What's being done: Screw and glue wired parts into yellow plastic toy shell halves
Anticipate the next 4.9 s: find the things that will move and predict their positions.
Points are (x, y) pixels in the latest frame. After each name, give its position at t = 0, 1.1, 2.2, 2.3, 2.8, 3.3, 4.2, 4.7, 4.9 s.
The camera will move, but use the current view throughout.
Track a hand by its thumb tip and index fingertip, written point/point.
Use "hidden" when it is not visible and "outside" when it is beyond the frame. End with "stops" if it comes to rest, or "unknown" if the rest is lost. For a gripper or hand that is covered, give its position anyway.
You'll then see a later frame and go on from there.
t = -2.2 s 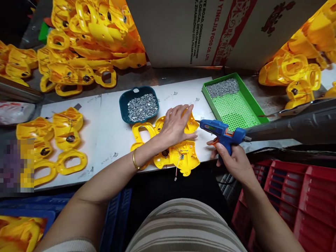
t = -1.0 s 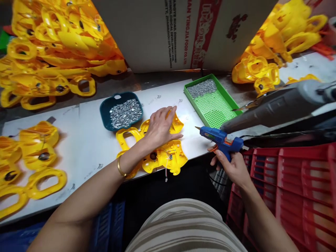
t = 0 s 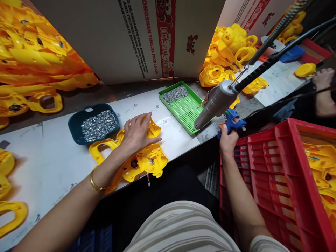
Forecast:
blue hot glue gun: (231, 122) (224, 127) stops
yellow toy shell half: (141, 163) (138, 165) (136, 168) (136, 168) (137, 167) (140, 168) (139, 168) (139, 172) (138, 174)
yellow toy shell half: (128, 136) (134, 138) stops
left hand: (160, 136)/(152, 113) (140, 172)/(125, 153) (158, 161)/(161, 159) (158, 161)/(161, 160) (157, 158)/(158, 159) (160, 157)/(160, 159) (163, 159)/(164, 161) (162, 163)/(163, 164) (156, 165)/(158, 162)
right hand: (223, 126)/(220, 127) (187, 154)/(186, 151) (160, 161)/(157, 159) (163, 159)/(159, 156) (167, 155)/(163, 145) (167, 162)/(163, 153) (165, 160)/(163, 152) (159, 161)/(160, 158) (159, 163)/(160, 160)

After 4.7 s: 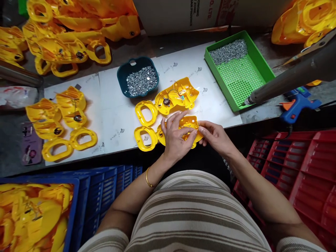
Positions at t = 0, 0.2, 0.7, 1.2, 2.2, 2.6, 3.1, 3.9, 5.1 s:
yellow toy shell half: (171, 133) (171, 135) (178, 139) (179, 138) (172, 134) (172, 134) (172, 134) (172, 134) (164, 141)
yellow toy shell half: (171, 99) (171, 99) (171, 99) (171, 99) (169, 102) (171, 100) (172, 100) (172, 102) (161, 131)
left hand: (195, 131)/(195, 132) (190, 131)/(192, 129) (191, 136)/(191, 131) (195, 133)/(186, 129) (174, 109)/(172, 111) (176, 91)/(179, 89) (192, 90)/(191, 90) (191, 92)/(189, 96) (187, 121)/(186, 112)
right hand: (196, 127)/(193, 126) (196, 129)/(193, 128) (193, 132)/(191, 128) (194, 132)/(191, 129) (169, 80)/(170, 81) (191, 78)/(192, 82) (195, 82)/(193, 85) (194, 87)/(191, 92) (180, 116)/(177, 113)

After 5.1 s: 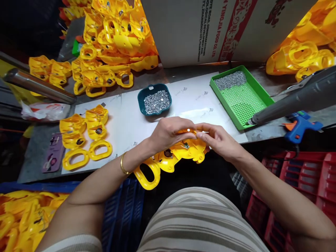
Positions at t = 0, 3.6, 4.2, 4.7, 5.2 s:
yellow toy shell half: (74, 139) (59, 152) (124, 130) (168, 115) (181, 119)
yellow toy shell half: (98, 130) (98, 130) (151, 124) (190, 119) (207, 121)
left hand: (198, 138)/(197, 130) (85, 150)/(78, 144) unknown
right hand: (193, 133)/(188, 130) (158, 170)/(155, 167) unknown

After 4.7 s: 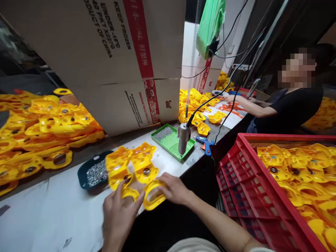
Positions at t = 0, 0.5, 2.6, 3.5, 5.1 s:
yellow toy shell half: (121, 175) (136, 173) stops
yellow toy shell half: (146, 170) (161, 166) (163, 160) (159, 164) (160, 171)
small round wired speaker: (147, 171) (147, 171) (164, 156) (155, 162) (157, 174)
left hand: (143, 188)/(128, 179) (149, 192)/(135, 181) (164, 157)/(165, 157) (155, 161)/(154, 164) (157, 178)/(154, 165)
right hand: (158, 188)/(155, 181) (171, 180)/(169, 172) (160, 166)/(160, 160) (156, 168)/(157, 163) (162, 174)/(161, 174)

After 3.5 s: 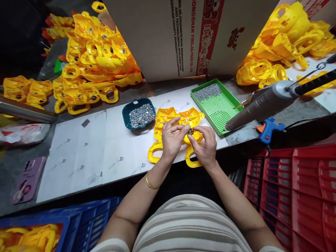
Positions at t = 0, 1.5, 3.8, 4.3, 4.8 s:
yellow toy shell half: (193, 132) (191, 137) hidden hidden (201, 136)
small round wired speaker: (191, 131) (188, 140) hidden hidden (191, 137)
left hand: (189, 126)/(188, 129) (187, 142)/(185, 128) unknown
right hand: (189, 135)/(192, 131) (192, 141)/(191, 139) unknown

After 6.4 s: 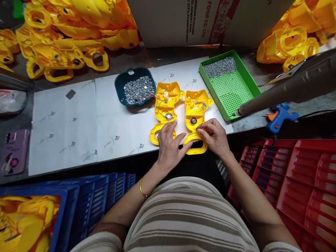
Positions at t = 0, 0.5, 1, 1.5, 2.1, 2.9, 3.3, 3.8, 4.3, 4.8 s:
yellow toy shell half: (166, 112) (166, 112) (166, 113) (169, 122) (171, 122) (169, 124) (170, 122) (169, 120) (171, 122) (172, 123)
small round wired speaker: (169, 116) (169, 116) (169, 116) (169, 116) (173, 125) (170, 130) (172, 123) stops
left hand: (190, 142)/(185, 136) (189, 142)/(187, 138) (190, 142)/(187, 139) (170, 144)/(168, 137) (170, 134)/(166, 128) (167, 129)/(169, 128) (165, 129)/(157, 116) (167, 131)/(158, 114) (167, 128)/(159, 109) (152, 109)/(152, 109)
right hand: (199, 129)/(199, 128) (197, 129)/(195, 129) (195, 139)/(194, 131) (196, 134)/(190, 128) (172, 126)/(176, 126) (168, 134)/(167, 129) (172, 126)/(173, 122) (169, 125)/(170, 124) (171, 125)/(172, 124) (173, 126)/(172, 124)

